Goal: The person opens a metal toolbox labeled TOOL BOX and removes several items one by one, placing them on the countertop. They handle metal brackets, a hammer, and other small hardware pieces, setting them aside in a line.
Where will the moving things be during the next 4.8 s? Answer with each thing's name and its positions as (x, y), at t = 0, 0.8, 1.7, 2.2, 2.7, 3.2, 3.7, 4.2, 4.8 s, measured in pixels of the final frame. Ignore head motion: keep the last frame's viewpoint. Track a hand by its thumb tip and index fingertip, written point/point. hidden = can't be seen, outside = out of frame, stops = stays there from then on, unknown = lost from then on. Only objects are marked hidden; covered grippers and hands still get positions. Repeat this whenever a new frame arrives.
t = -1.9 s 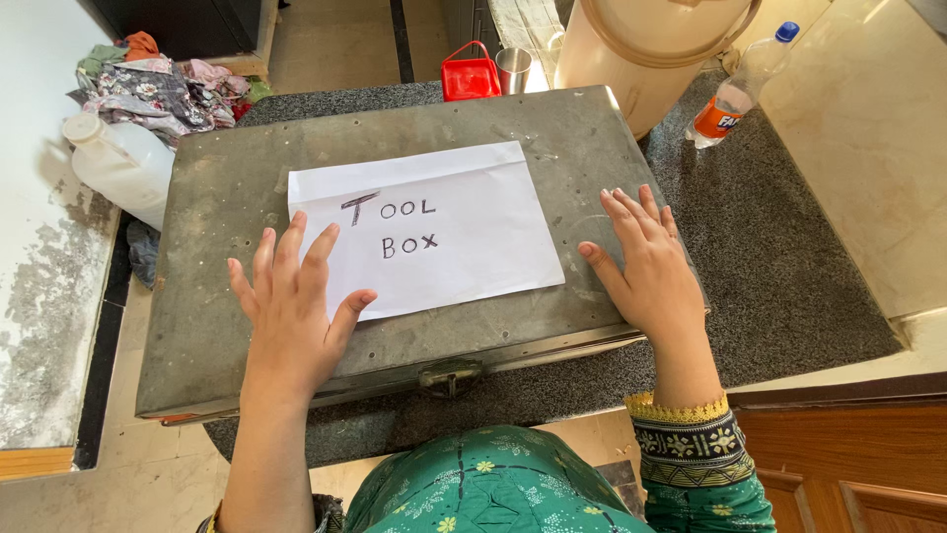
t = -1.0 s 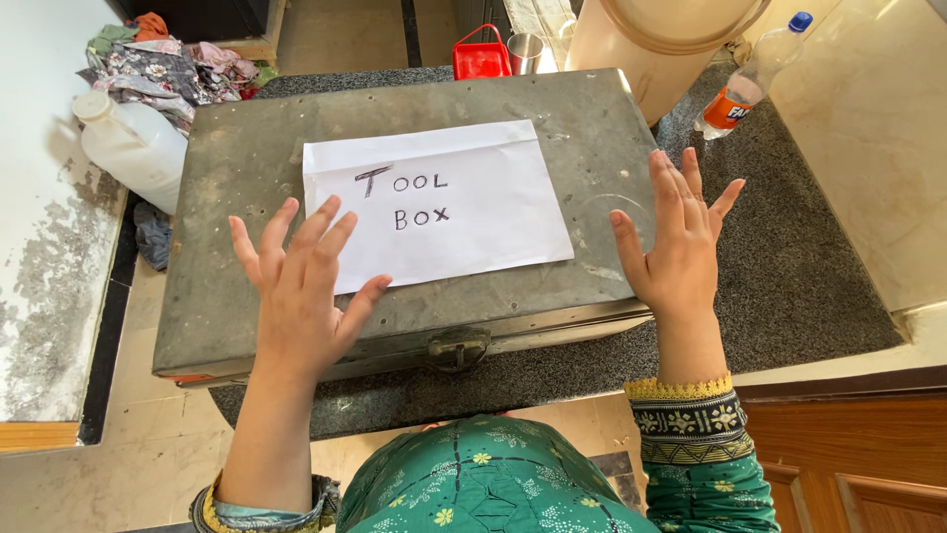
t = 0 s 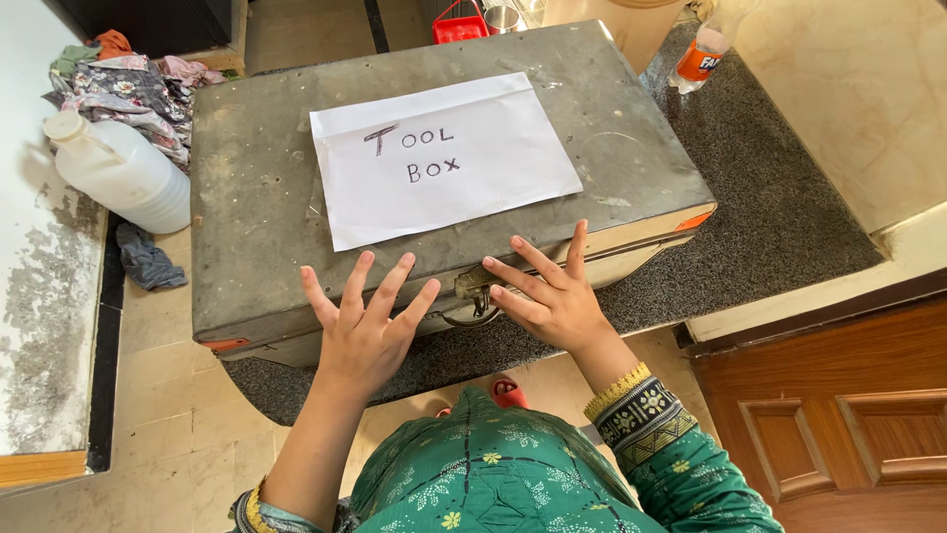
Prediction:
metal toolbox lid: (436, 175) (429, 189) (410, 175) (388, 97) outside outside outside outside (361, 10)
left hand: (408, 302)/(432, 283) (412, 309)/(433, 297) (376, 279)/(394, 266) (360, 143)/(345, 160) outside outside outside outside (368, 41)/outside
right hand: (492, 295)/(492, 286) (481, 306)/(507, 284) (471, 256)/(565, 221) (464, 108)/(462, 85) outside outside outside outside outside

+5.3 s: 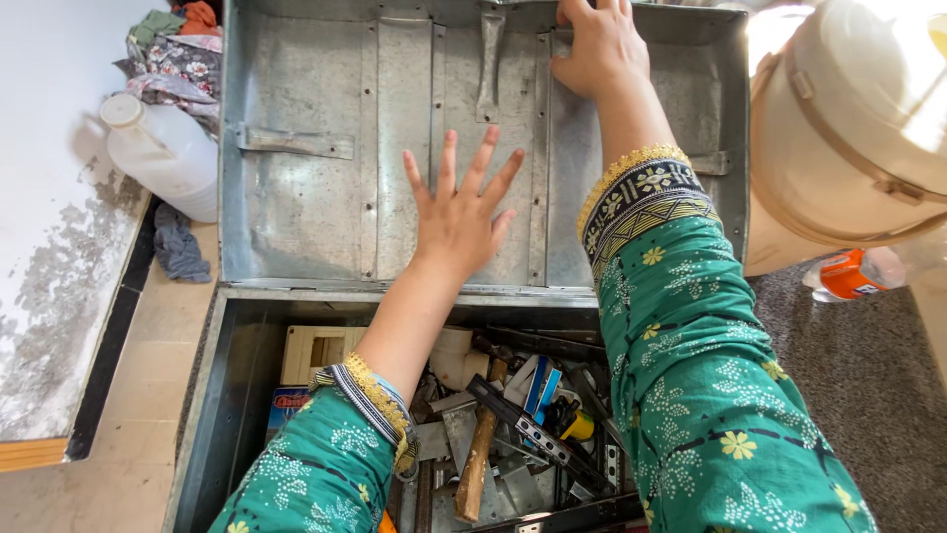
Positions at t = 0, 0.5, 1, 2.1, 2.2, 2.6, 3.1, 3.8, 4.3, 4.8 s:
metal toolbox lid: (481, 148) (481, 159) (484, 159) (483, 170) (483, 170) (488, 203) stops
left hand: (509, 216)/(520, 152) (518, 205)/(521, 144) (521, 206)/(522, 148) (520, 203)/(526, 141) (520, 203)/(526, 141) (523, 203)/(527, 143) (535, 193)/(537, 158) (450, 444)/(465, 371) outside/(404, 502) outside/(408, 458)
right hand: (558, 63)/(568, 21) (555, 80)/(566, 48) (556, 100)/(559, 71) (540, 115)/(553, 82) (540, 116)/(553, 77) (539, 138)/(544, 74) (562, 250)/(566, 179) (595, 513)/(606, 430) outside outside

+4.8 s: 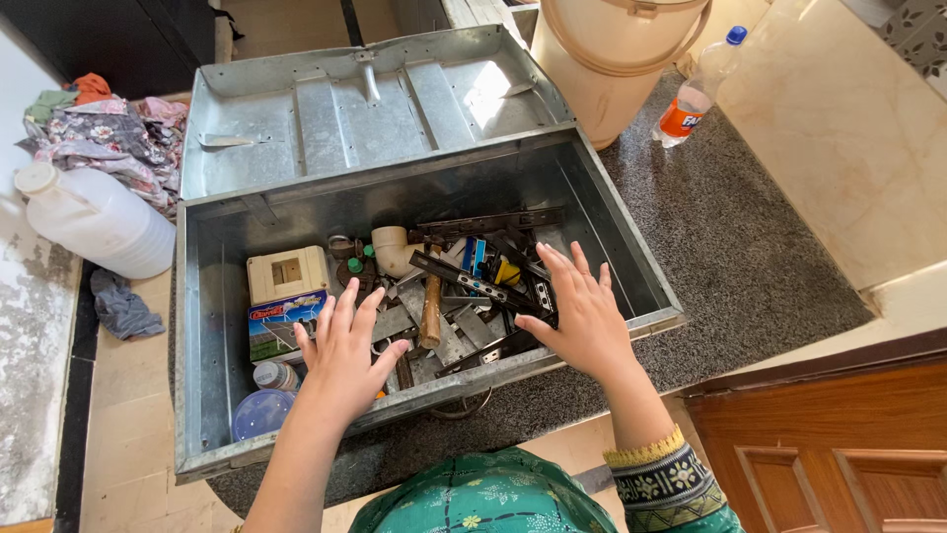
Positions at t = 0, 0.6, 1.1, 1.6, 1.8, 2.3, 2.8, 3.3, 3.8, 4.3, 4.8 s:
black drawer slide with silver perforated insert: (471, 281) (471, 281) (471, 281) (456, 272) (455, 273) (459, 271) (471, 263) (485, 234) (479, 258) (443, 250) (528, 241)
left hand: (406, 344)/(378, 291) (397, 360)/(371, 317) (408, 321)/(392, 272) (405, 304)/(408, 261) (409, 306)/(408, 265) (410, 306)/(410, 267) (417, 307)/(416, 272) (432, 296)/(429, 254) (437, 278)/(398, 226) (352, 248)/(314, 218) (422, 237)/(380, 195)
right hand: (518, 320)/(544, 247) (562, 269)/(565, 190) (512, 243)/(479, 191) (465, 283)/(443, 240) (467, 288)/(446, 240) (473, 287)/(451, 238) (490, 282)/(460, 216) (497, 267)/(493, 167) (483, 289)/(483, 190) (501, 277)/(523, 205) (577, 285)/(631, 238)

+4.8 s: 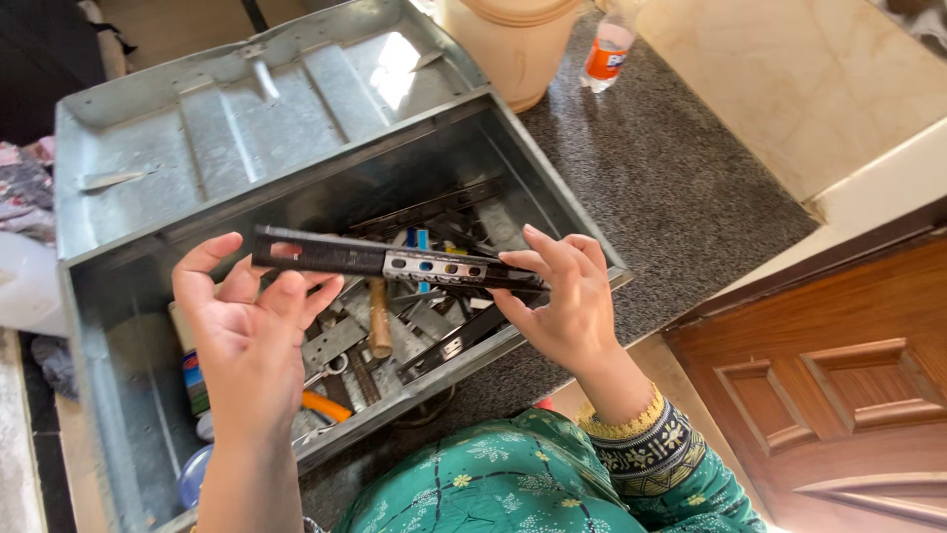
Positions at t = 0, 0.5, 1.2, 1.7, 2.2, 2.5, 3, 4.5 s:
black drawer slide with silver perforated insert: (407, 264) (704, 175) (733, 181) (733, 172) (737, 168) (741, 166) stops
left hand: (293, 278)/(236, 240) (646, 274)/(610, 191) (711, 208)/(691, 137) (692, 204)/(669, 142) (693, 213)/(671, 148) (671, 219)/(649, 154) (581, 254)/(545, 197) (349, 357)/(307, 326)
right hand: (497, 283)/(532, 229) (737, 237)/(839, 200) (759, 210)/(807, 185) (761, 194)/(800, 174) (770, 190)/(803, 169) (770, 189)/(806, 168) (667, 183)/(705, 142) (465, 312)/(452, 311)

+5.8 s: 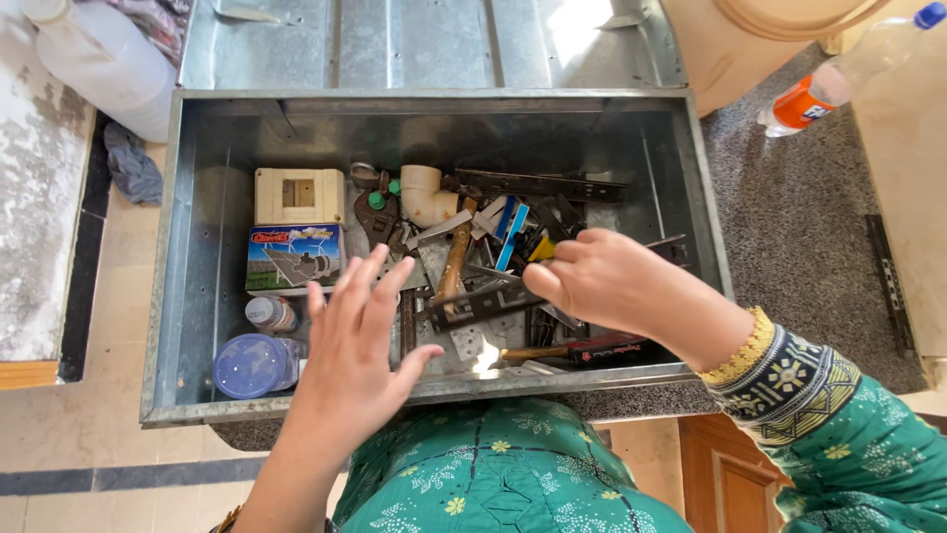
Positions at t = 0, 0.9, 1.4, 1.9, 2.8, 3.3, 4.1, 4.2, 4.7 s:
black metal drawer slide: (550, 284) (737, 358) (869, 366) outside (891, 293) (901, 299) (878, 288) (885, 289) (892, 288)
left hand: (438, 353)/(404, 263) (709, 363)/(810, 342) (870, 367)/(944, 337) (874, 366)/(943, 305) (802, 346)/(863, 275) stops
right hand: (554, 289)/(555, 280) (816, 388)/(855, 371) (935, 430)/outside outside (889, 337)/(945, 332) (907, 339)/outside (882, 327)/(927, 329) (886, 329)/(936, 328) (896, 330)/outside

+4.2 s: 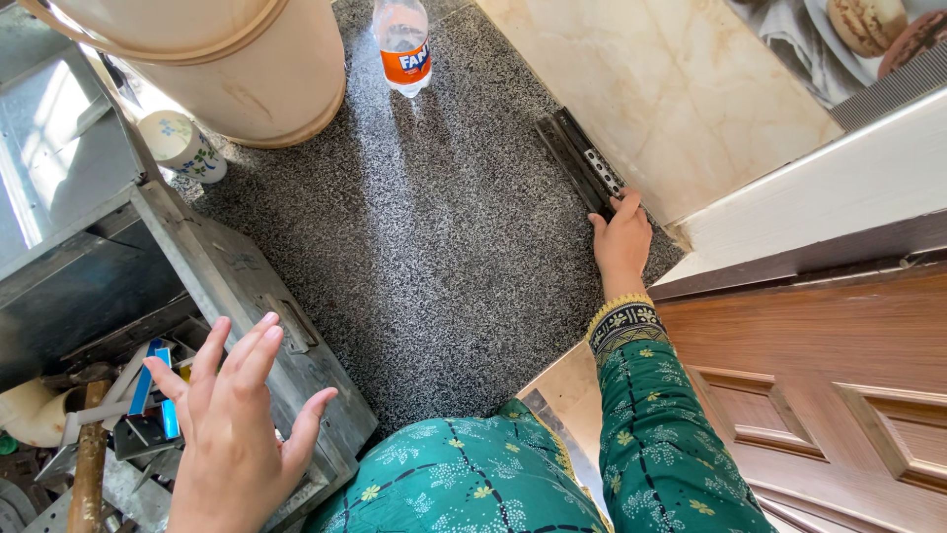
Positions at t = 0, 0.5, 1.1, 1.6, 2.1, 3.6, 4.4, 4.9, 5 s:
black metal drawer slide: (133, 331) (133, 331) (133, 331) (133, 331) (133, 331) (130, 327) outside outside (7, 426)
left hand: (326, 400)/(273, 332) (323, 403)/(269, 336) (293, 421)/(219, 362) outside outside outside outside outside outside
right hand: (592, 216)/(623, 193) (599, 212)/(630, 185) (533, 236)/(559, 207) (316, 302)/(309, 270) (79, 413)/(19, 380) (210, 294)/(165, 271) (61, 341)/outside (166, 439)/(111, 384) (210, 447)/(202, 397)

